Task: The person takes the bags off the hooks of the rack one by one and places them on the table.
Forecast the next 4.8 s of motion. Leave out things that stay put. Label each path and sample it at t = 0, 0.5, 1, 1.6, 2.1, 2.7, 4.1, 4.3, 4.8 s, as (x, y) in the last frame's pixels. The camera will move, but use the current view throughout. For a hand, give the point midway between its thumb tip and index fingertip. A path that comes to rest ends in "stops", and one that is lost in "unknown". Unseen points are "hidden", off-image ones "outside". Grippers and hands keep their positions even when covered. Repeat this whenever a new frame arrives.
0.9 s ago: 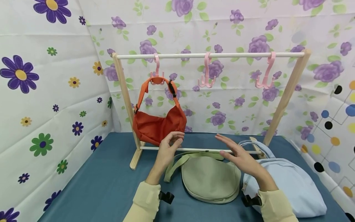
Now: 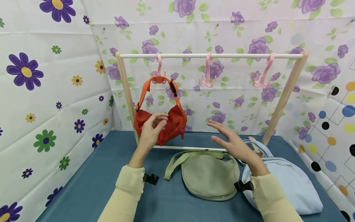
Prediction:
orange waist bag: (165, 128) (165, 128) (165, 128) (165, 128) (165, 128) (165, 128) (161, 122) (157, 126) (162, 132)
left hand: (166, 117) (157, 98) (154, 87) (156, 65) (164, 58) (163, 59) (163, 59) (163, 59) (161, 57)
right hand: (206, 129) (201, 122) (198, 119) (190, 113) (182, 102) (176, 89) (161, 74) (160, 74) (158, 78)

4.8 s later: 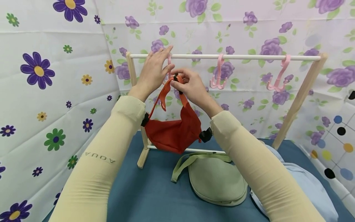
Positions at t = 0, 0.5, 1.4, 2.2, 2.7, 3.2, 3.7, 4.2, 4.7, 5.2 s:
orange waist bag: (174, 134) (171, 135) (173, 138) (176, 129) (174, 127) (167, 125) (161, 132) (156, 141) (150, 149) (147, 158)
left hand: (172, 57) (156, 73) (150, 118) (149, 101) (154, 94) (143, 93) (131, 106) (127, 115) (124, 123) (124, 134)
right hand: (169, 79) (169, 82) (181, 89) (198, 112) (197, 121) (198, 125) (199, 124) (192, 133) (184, 140) (179, 148)

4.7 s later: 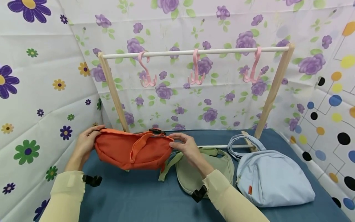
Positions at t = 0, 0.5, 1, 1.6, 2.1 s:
orange waist bag: (134, 150) (132, 160) (133, 166) (131, 168) (131, 169)
left hand: (104, 127) (105, 137) (107, 145) (106, 150) (106, 153)
right hand: (167, 139) (163, 148) (162, 153) (161, 158) (156, 163)

